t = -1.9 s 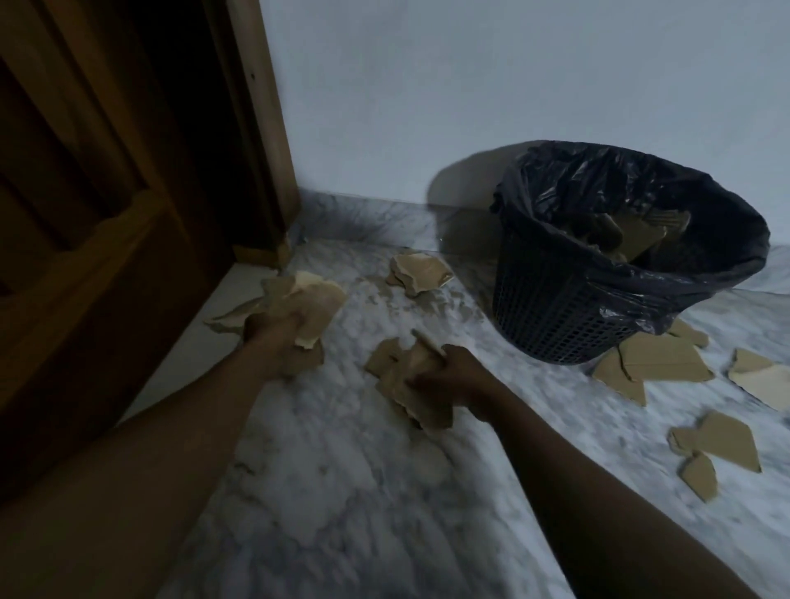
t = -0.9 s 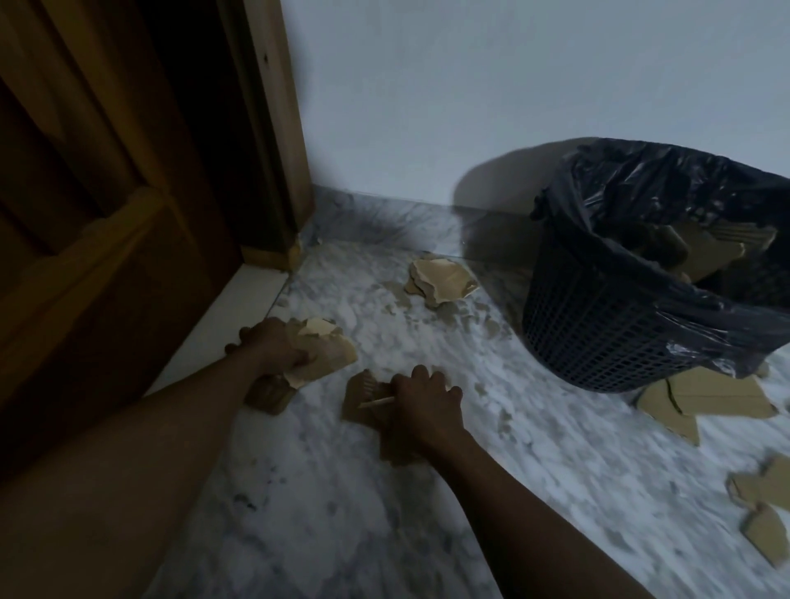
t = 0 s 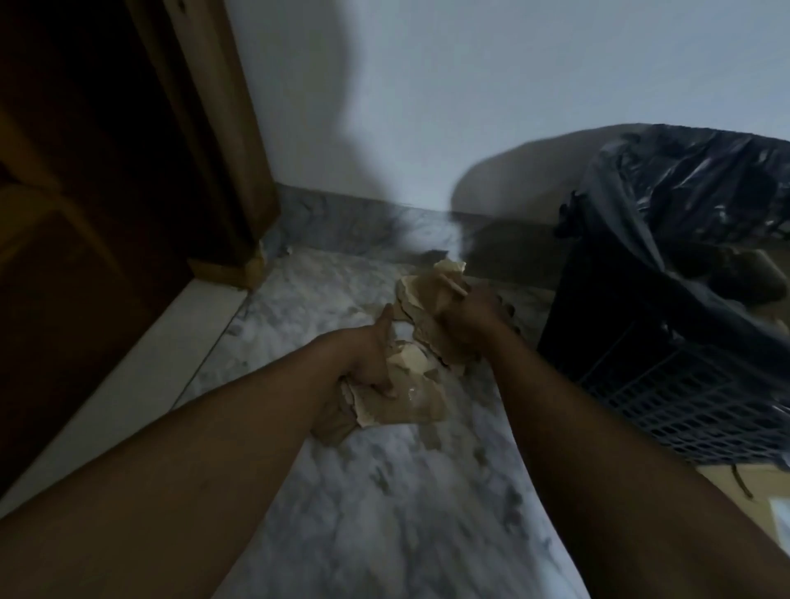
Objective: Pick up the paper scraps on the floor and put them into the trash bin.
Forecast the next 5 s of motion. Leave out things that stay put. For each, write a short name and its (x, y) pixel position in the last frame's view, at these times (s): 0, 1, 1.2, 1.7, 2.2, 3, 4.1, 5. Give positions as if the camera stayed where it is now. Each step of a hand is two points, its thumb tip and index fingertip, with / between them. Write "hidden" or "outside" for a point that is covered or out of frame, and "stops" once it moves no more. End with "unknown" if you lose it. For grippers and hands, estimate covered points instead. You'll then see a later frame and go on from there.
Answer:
black mesh trash bin with liner: (685, 303) (685, 303) (685, 303) (685, 303) (685, 303) (686, 319) outside outside
bunch of cardboard scraps: (389, 395) (407, 317) (423, 325) (402, 358) (397, 293) (788, 309) hidden hidden
bunch of cardboard scraps: (434, 315) (471, 420) (464, 422) (467, 423) (497, 242) outside hidden hidden
left hand: (393, 385)/(384, 296) (425, 304)/(403, 290) (437, 298)/(401, 277) (414, 330)/(383, 309) (432, 243)/(371, 206) outside/(682, 139) outside outside
right hand: (439, 290)/(464, 300) (479, 410)/(513, 384) (486, 412)/(504, 386) (490, 423)/(516, 397) (525, 275)/(575, 253) outside unknown

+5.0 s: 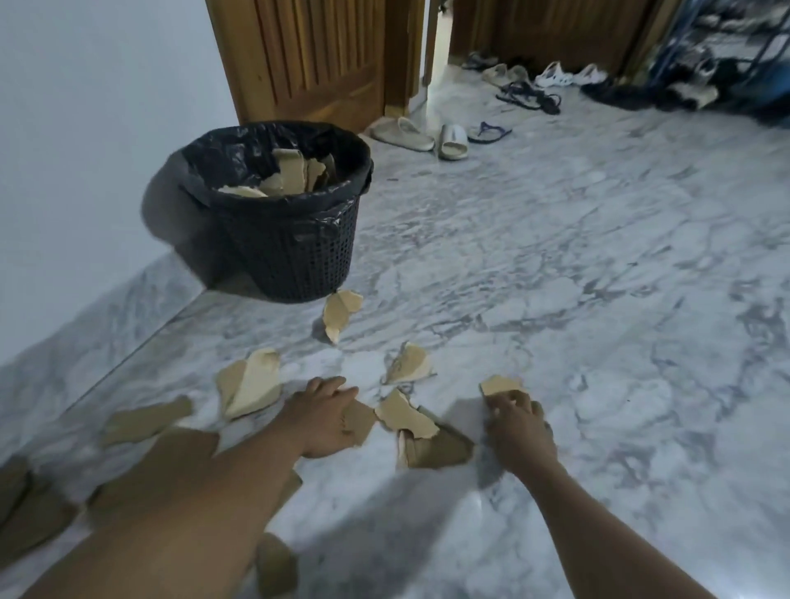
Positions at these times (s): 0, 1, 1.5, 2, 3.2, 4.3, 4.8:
large flat cardboard scrap: (158, 469) (158, 469) (158, 469) (158, 469) (158, 469) (112, 583) (128, 542)
triangular cardboard scrap: (135, 584) (135, 584) (135, 584) (135, 584) (135, 584) outside (137, 584)
notched cardboard scrap: (259, 504) (259, 504) (259, 504) (259, 504) (259, 504) (263, 481) hidden
small oval cardboard scrap: (276, 564) (276, 564) (276, 564) (276, 564) (276, 564) (276, 564) (239, 561)
stack of cardboard scraps: (349, 424) (379, 452) (333, 445) (333, 327) (110, 444) (115, 563) (141, 523)
stack of cardboard scraps: (426, 435) (419, 454) (419, 397) (407, 384) (235, 420) (252, 456) (310, 557)
left hand: (356, 433)/(354, 382) (367, 452)/(370, 443) (322, 445)/(327, 441) (337, 315)/(323, 299) (114, 446)/(117, 448) (86, 560)/(163, 497) (110, 532)/(145, 486)
right hand: (491, 420)/(489, 404) (416, 457)/(427, 429) (408, 402)/(407, 406) (387, 376)/(421, 364) (202, 422)/(239, 414) (209, 473)/(215, 440) (273, 556)/(269, 531)

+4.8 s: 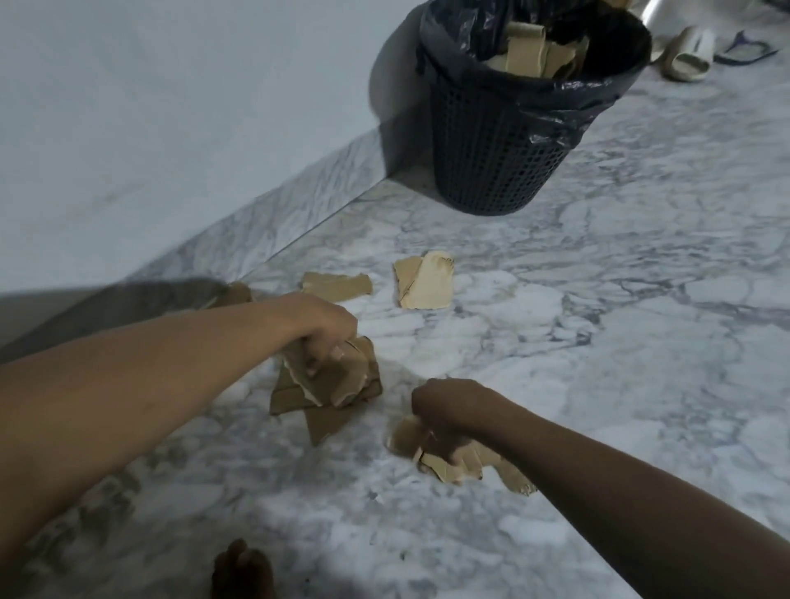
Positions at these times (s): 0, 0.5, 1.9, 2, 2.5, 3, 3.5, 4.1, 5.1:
pale folded cardboard scrap: (425, 280) (425, 280) (412, 257) hidden hidden hidden hidden hidden hidden
stack of cardboard scraps: (331, 374) (337, 312) (270, 289) (233, 324) (333, 334) (356, 311) (281, 299) (328, 140) outside
stack of cardboard scraps: (463, 457) (461, 357) (385, 284) (372, 288) (403, 277) (455, 250) (364, 342) (429, 177) outside
wide brown cardboard scrap: (232, 295) (232, 295) (232, 295) (175, 356) hidden hidden hidden hidden hidden
left hand: (313, 372)/(334, 345) (344, 323)/(329, 292) (268, 301)/(270, 289) (237, 331)/(233, 312) (325, 336)/(329, 301) (354, 307)/(360, 303) (284, 299)/(276, 295) (341, 137)/(315, 108) outside
right hand: (444, 445)/(438, 423) (438, 347)/(439, 331) (382, 270)/(396, 265) (367, 275)/(379, 268) (396, 262)/(413, 257) (457, 234)/(452, 231) (354, 324)/(378, 308) (403, 157)/(435, 133) outside

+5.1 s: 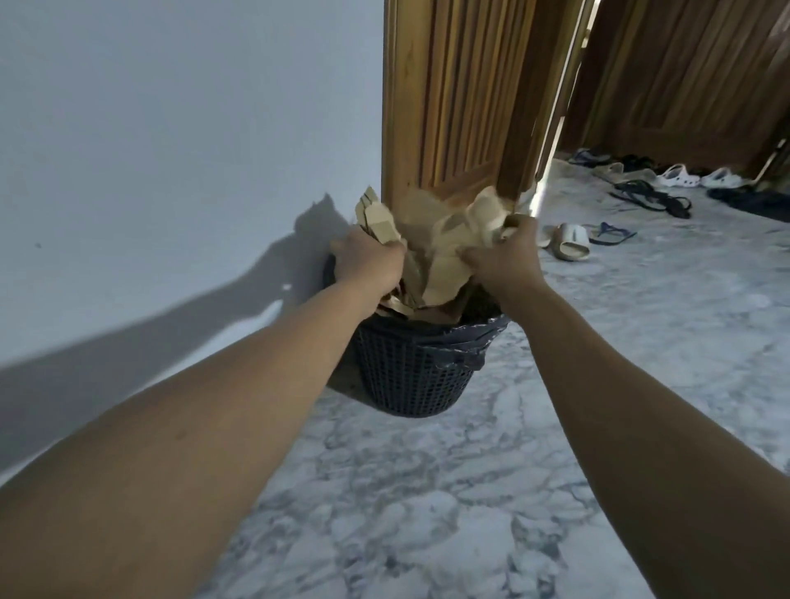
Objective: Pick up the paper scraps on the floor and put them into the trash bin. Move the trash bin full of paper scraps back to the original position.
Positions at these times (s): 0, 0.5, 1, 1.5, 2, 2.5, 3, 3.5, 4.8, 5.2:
black mesh trash bin with liner: (417, 331) (417, 331) (419, 319) (431, 311) (432, 271) outside hidden hidden outside outside
stack of cardboard scraps: (395, 247) (420, 288) (398, 295) hidden hidden hidden hidden hidden hidden hidden
stack of cardboard scraps: (457, 247) (445, 294) (449, 292) hidden hidden hidden hidden hidden hidden hidden
left hand: (403, 239)/(375, 237) (420, 294)/(415, 307) (368, 305)/(368, 318) (372, 302)/(349, 258) (333, 302)/(313, 255) outside unknown
right hand: (460, 252)/(501, 224) (446, 282)/(454, 280) (477, 315)/(503, 292) (481, 311)/(518, 278) (527, 315)/(555, 273) unknown

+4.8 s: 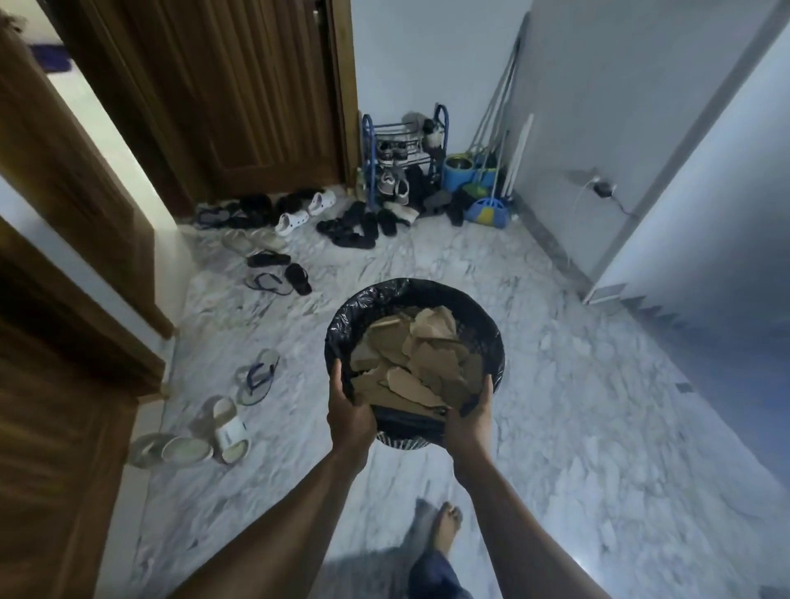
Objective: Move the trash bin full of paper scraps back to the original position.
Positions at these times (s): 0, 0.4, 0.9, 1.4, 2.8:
black mesh trash bin with liner: (413, 362) (447, 241) (460, 169) (504, 152) (553, 257)
left hand: (359, 384)/(338, 352) (403, 261)/(386, 239) (426, 174)/(419, 161) (481, 149)/(479, 143) (526, 253)/(529, 236)
right hand: (457, 415)/(484, 369) (475, 275)/(498, 243) (479, 197)/(500, 180) (515, 178)/(537, 164) (540, 275)/(560, 276)

